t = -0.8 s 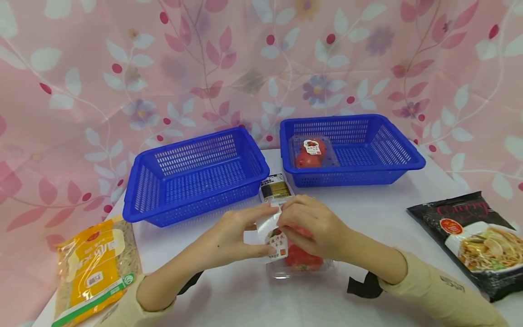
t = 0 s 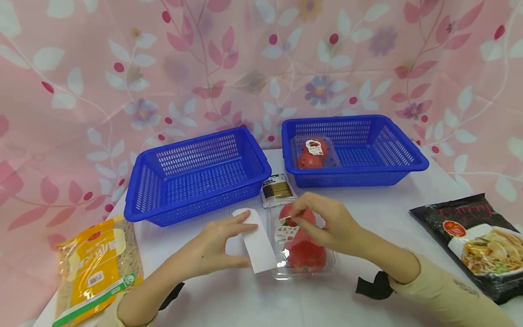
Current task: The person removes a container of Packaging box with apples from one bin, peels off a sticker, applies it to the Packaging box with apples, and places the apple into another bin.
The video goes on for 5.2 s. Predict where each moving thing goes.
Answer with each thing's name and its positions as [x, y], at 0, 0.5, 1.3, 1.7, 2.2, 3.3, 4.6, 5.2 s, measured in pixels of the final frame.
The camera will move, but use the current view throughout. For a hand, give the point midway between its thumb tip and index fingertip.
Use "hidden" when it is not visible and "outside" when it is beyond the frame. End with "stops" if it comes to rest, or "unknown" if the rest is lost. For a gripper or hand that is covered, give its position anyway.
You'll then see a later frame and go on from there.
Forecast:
clear plastic box of apples: [303, 242] [303, 242] [303, 242] [303, 242] [303, 242] [303, 236] [325, 231] [337, 169]
white printed sticker: [286, 231] [300, 225] [300, 229] [299, 227] [299, 225] [300, 226] [316, 220] [325, 163]
white sticker backing strip: [256, 240] [236, 249] [231, 239] [231, 239] [231, 239] [231, 239] [231, 239] hidden
left hand: [253, 245] [240, 263] [264, 234] [290, 242] [294, 248] [293, 258] [315, 252] [325, 195]
right hand: [292, 220] [301, 212] [297, 215] [297, 215] [294, 214] [297, 234] [311, 240] [323, 179]

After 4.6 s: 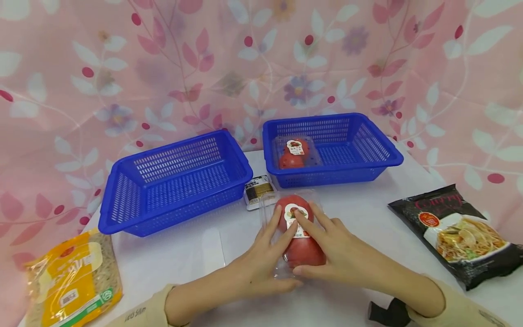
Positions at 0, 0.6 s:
clear plastic box of apples: [298, 233] [304, 171]
white printed sticker: [297, 221] [303, 163]
left hand: [297, 252] [305, 195]
right hand: [293, 240] [301, 179]

